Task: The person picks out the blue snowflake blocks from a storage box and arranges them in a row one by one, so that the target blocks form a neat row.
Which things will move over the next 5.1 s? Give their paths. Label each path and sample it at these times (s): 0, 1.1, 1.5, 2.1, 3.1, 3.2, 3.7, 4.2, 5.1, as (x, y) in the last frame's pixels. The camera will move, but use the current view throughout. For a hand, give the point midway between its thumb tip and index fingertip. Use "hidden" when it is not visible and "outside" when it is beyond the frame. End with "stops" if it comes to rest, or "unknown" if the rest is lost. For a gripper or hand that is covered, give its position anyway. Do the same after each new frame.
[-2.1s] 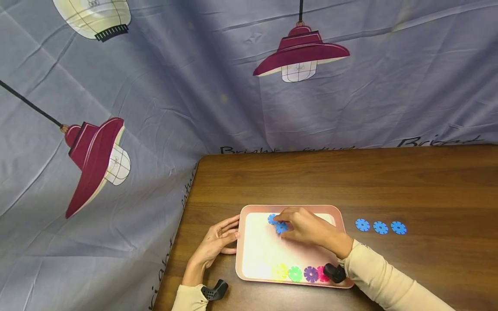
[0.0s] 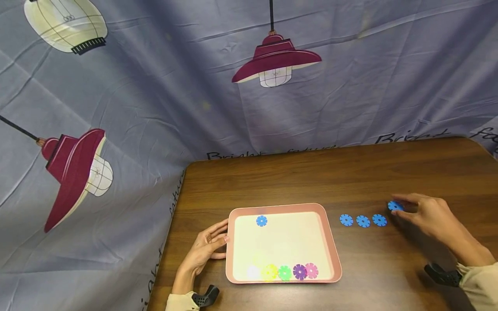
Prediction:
blue snowflake block: (395, 206) (398, 218) stops
right hand: (399, 205) (401, 218) (401, 218) (388, 199) (306, 190) (300, 192) (275, 203) (265, 214) (264, 222)

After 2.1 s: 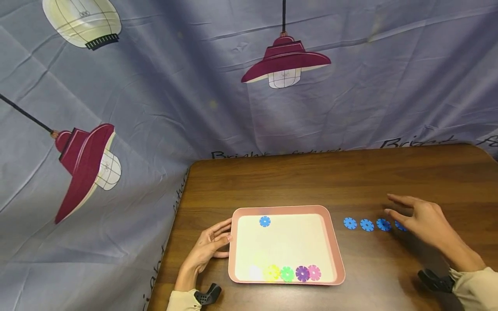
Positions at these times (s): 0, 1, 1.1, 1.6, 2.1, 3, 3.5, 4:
right hand: (393, 204) (311, 192) (304, 193) (280, 204) (268, 214) (267, 223) stops

